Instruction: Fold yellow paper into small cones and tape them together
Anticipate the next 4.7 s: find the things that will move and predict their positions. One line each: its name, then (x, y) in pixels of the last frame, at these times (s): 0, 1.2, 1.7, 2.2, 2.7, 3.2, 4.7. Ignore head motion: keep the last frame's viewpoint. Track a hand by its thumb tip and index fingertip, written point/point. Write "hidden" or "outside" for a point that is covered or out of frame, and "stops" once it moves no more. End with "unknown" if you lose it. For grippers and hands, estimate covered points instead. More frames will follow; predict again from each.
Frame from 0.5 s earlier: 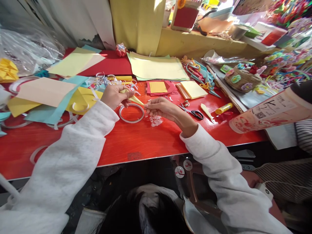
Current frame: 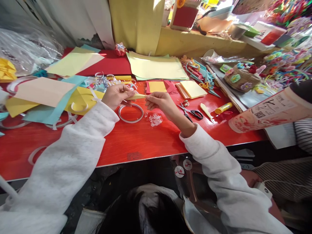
folded yellow paper cone: (138, 96) (144, 106) (144, 109) (142, 106) (140, 104) (139, 102) (143, 102)
left hand: (138, 93)/(133, 94) (143, 98)/(140, 99) (146, 99)/(139, 103) (145, 98)/(139, 102) (145, 98)/(138, 101) (141, 96)/(138, 96) (143, 94)/(140, 97)
right hand: (146, 95)/(147, 101) (141, 103)/(145, 108) (140, 108)/(141, 114) (140, 107)/(142, 113) (141, 108)/(141, 112) (141, 106)/(143, 110) (140, 104)/(149, 110)

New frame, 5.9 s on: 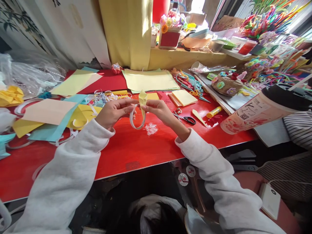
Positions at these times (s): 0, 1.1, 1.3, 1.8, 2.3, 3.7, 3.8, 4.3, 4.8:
folded yellow paper cone: (142, 103) (142, 105) (142, 106) (142, 104) (146, 100) (137, 105) (137, 105) (137, 106) (136, 108)
white tape roll: (137, 117) (137, 117) (138, 116) (139, 116) (138, 117) (136, 121) (136, 121) (135, 123) (131, 127)
left hand: (136, 108)/(138, 101) (138, 118)/(137, 109) (138, 118)/(136, 111) (138, 115)/(136, 110) (133, 106)/(131, 101) (136, 106)/(129, 93) (136, 106)/(130, 94) (137, 107)/(132, 96) (137, 108)/(133, 100)
right hand: (142, 106)/(143, 111) (142, 111)/(149, 115) (142, 111)/(149, 115) (142, 109)/(148, 114) (145, 102)/(147, 108) (140, 111)/(142, 116) (140, 111)/(142, 116) (140, 112)/(144, 116) (138, 114)/(144, 119)

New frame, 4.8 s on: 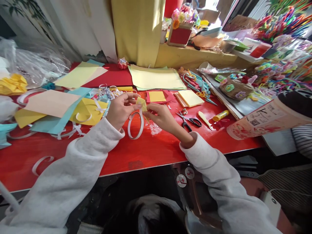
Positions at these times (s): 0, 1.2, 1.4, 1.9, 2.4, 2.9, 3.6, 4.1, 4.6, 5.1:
folded yellow paper cone: (142, 105) (146, 100) (146, 100) (147, 101) (146, 100) (148, 101) (145, 102) stops
white tape roll: (136, 125) (140, 120) (131, 122) (118, 115) (127, 119) (131, 120) (132, 122) (133, 124) (133, 125) (129, 125)
left hand: (143, 105)/(139, 97) (142, 104)/(140, 106) (140, 102)/(140, 105) (135, 95)/(134, 101) (143, 103)/(142, 105) (145, 105)/(143, 107) (145, 107)/(144, 112) (145, 103)/(143, 108) (145, 104)/(143, 110) (145, 103)/(140, 114)
right hand: (144, 111)/(149, 117) (149, 104)/(150, 109) (148, 104)/(150, 110) (148, 106)/(153, 114) (145, 107)/(150, 115) (147, 107)/(151, 115) (146, 108)/(151, 115) (145, 108)/(152, 116) (145, 109)/(151, 116) (144, 108)/(149, 116)

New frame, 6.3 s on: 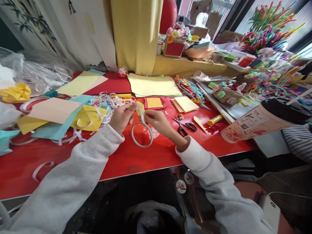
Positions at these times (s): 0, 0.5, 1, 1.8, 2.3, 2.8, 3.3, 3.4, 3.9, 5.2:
folded yellow paper cone: (140, 110) (129, 104) (125, 98) (123, 96) (124, 97) (134, 102) (138, 113) (137, 119) (140, 126) (142, 123)
white tape roll: (142, 135) (136, 124) (140, 117) (141, 117) (141, 118) (143, 114) (154, 102) (155, 99) (151, 96) (156, 93)
left hand: (139, 105)/(138, 113) (131, 101)/(128, 107) (123, 94)/(123, 101) (122, 94)/(120, 99) (123, 93)/(122, 99) (135, 100)/(133, 100) (133, 100)/(140, 108) (142, 112)/(144, 107) (149, 119)/(146, 120) (150, 125)/(147, 127)
right hand: (144, 117)/(145, 122) (140, 114)/(140, 123) (138, 114)/(144, 125) (137, 113)/(138, 123) (135, 115)/(137, 124) (140, 113)/(141, 120) (148, 108)/(146, 112) (149, 106)/(147, 109) (148, 108)/(143, 108) (150, 107)/(146, 107)

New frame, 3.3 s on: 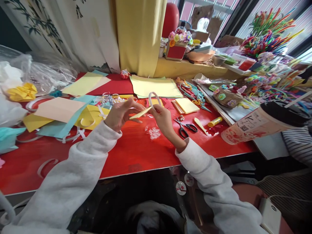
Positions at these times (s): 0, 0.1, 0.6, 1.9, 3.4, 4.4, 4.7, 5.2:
folded yellow paper cone: (140, 114) (139, 119) (142, 126) (144, 123) (136, 122) (138, 130) (137, 124) (144, 121)
white tape roll: (156, 103) (157, 100) (153, 97) (158, 95) (148, 118) (145, 100) (145, 114) (142, 107)
left hand: (136, 101)/(142, 109) (144, 112)/(146, 108) (151, 119)/(148, 120) (152, 126)/(148, 127) (146, 113)/(147, 110) (149, 117)/(148, 116) (144, 110)/(146, 107) (147, 114)/(147, 102)
right hand: (150, 108)/(148, 113) (151, 107)/(149, 110) (150, 109)/(145, 108) (152, 108)/(148, 107) (147, 112)/(140, 112) (147, 113)/(141, 111) (151, 116)/(149, 107) (184, 132)/(185, 129)

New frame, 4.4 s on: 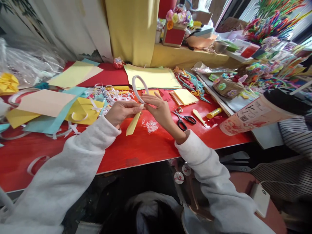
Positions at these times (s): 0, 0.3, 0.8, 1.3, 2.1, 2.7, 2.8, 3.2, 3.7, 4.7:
folded yellow paper cone: (134, 123) (133, 116) (140, 113) (142, 116) (149, 127) (151, 126) (151, 126) (151, 126) (151, 129) (138, 130)
white tape roll: (140, 90) (141, 106) (137, 97) (135, 99) (153, 108) (147, 105) stops
black-handled scissors: (183, 120) (183, 120) (182, 120) (162, 127) (152, 121) (151, 119) (150, 118) (151, 118) (153, 119) (158, 122)
left hand: (145, 109)/(144, 107) (139, 101)/(142, 98) (143, 105)/(143, 92) (144, 108)/(143, 94) (152, 116)/(152, 101) (153, 117)/(150, 102) (152, 117)/(149, 102) (153, 117)/(149, 102) (153, 118)/(151, 102) (146, 118)/(154, 101)
right hand: (143, 104)/(137, 102) (148, 108)/(146, 98) (183, 124)/(184, 120) (168, 139)/(164, 125) (160, 131)/(149, 124) (156, 129)/(150, 127) (155, 129)/(150, 127) (154, 129)/(150, 128) (157, 127)/(157, 133) (161, 129)/(153, 127)

